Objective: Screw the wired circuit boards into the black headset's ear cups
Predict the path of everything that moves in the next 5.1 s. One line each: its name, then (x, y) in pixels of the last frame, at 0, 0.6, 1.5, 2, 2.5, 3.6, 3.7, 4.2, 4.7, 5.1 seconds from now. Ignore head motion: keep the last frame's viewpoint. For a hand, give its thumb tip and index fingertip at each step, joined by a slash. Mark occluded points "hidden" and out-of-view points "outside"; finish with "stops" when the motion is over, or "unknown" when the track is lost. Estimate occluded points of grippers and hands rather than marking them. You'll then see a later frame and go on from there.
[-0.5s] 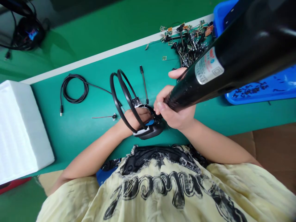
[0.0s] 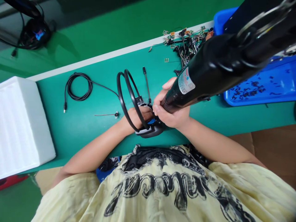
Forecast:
black headset: (144, 125) (146, 121) (142, 130) (141, 131) (140, 130) (132, 120) (131, 122) (151, 121) (153, 116) (155, 111)
black electric screwdriver: (213, 69) (234, 62) hidden hidden hidden hidden hidden hidden hidden hidden
left hand: (152, 116)/(155, 117) (153, 118)/(155, 115) (147, 144)/(153, 123) (149, 142)/(153, 119) (148, 142)/(154, 130) (150, 132)/(149, 117) (151, 137)/(152, 123) (118, 122)/(117, 114) (121, 118)/(120, 109) (122, 117)/(120, 115)
right hand: (151, 105)/(155, 97) (167, 105)/(178, 76) (177, 137)/(160, 125) (168, 138)/(159, 127) (168, 137)/(160, 126) (147, 137)/(135, 122) (149, 134)/(136, 122) (155, 110)/(144, 113) unknown

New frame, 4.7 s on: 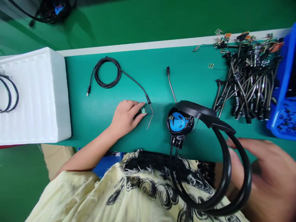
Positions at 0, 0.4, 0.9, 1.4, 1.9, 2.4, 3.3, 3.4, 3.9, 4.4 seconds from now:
black headset: (192, 126) (197, 122) stops
coiled black audio cable: (108, 73) (108, 73) (107, 74) (107, 74) (108, 76) (109, 78) stops
small wired circuit board: (143, 111) (145, 113) (152, 118) (158, 117) (159, 122) (159, 121) (162, 119) (163, 120) (158, 122) (161, 122)
left hand: (145, 115)/(145, 105) (144, 114)/(143, 111) (153, 120)/(154, 113) (146, 118)/(148, 115) (146, 119)/(144, 119) (151, 132)/(142, 131) (137, 115)/(140, 110) (137, 115)/(139, 113) (146, 124)/(144, 124) (152, 132)/(151, 119)

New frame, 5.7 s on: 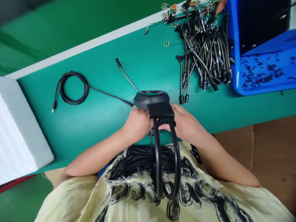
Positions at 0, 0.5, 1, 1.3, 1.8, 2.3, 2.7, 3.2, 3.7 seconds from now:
black headset: (158, 116) (152, 113) (149, 111) (149, 111) (148, 110) (148, 111) (147, 110) (146, 111) (144, 111)
left hand: (159, 115)/(155, 113) (158, 112)/(157, 106) (157, 112)/(158, 106) (156, 112)/(157, 106) (155, 112)/(156, 106) (156, 112)/(156, 106) (157, 112)/(158, 105) (156, 112)/(158, 106) (152, 113)/(157, 108)
right hand: (159, 125)/(159, 105) (158, 121)/(158, 100) stops

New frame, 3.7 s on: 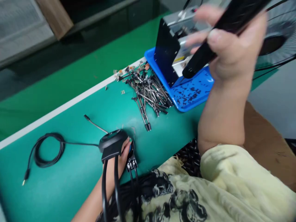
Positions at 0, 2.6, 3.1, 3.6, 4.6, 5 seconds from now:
black headset: (116, 154) (120, 149) (120, 150) (116, 151) (122, 153) (117, 150)
black electric screwdriver: (227, 26) hidden hidden (279, 5) (186, 83) (154, 111)
left hand: (128, 149)/(132, 142) (131, 143)/(131, 140) (131, 143)/(131, 141) (129, 144)/(130, 139) (132, 145)/(127, 139) (131, 143)/(124, 135)

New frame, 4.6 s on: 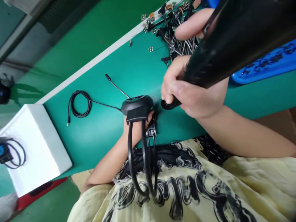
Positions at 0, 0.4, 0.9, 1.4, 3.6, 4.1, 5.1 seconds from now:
black headset: (140, 119) (135, 114) (131, 112) (130, 112) hidden (148, 114) (150, 112)
black electric screwdriver: outside (233, 21) (186, 35) (155, 44) hidden hidden hidden
coiled black audio cable: (80, 104) (80, 104) (80, 104) (80, 104) (80, 104) (79, 105) (88, 115)
small wired circuit board: hidden (151, 107) (151, 107) (150, 107) hidden (135, 114) hidden
left hand: (152, 113)/(147, 107) (151, 111)/(144, 102) stops

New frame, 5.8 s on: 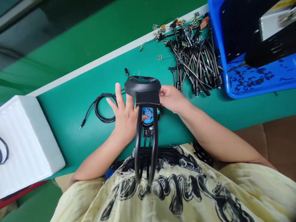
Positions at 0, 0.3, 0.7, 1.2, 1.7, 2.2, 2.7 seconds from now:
black headset: (147, 105) (148, 106) (151, 106) (150, 109) (149, 108) (152, 109) (148, 109)
left hand: (147, 116)/(145, 92) (146, 118)/(147, 95) (147, 114)/(149, 98) (151, 119)/(152, 112) (153, 116)/(150, 110) (153, 119)/(149, 100) (154, 118)/(146, 99)
right hand: (149, 100)/(153, 97) (150, 99)/(154, 96) (151, 101)/(154, 97) (152, 101)/(156, 99) (153, 101)/(155, 99) (152, 101)/(154, 97) (158, 105)/(153, 104)

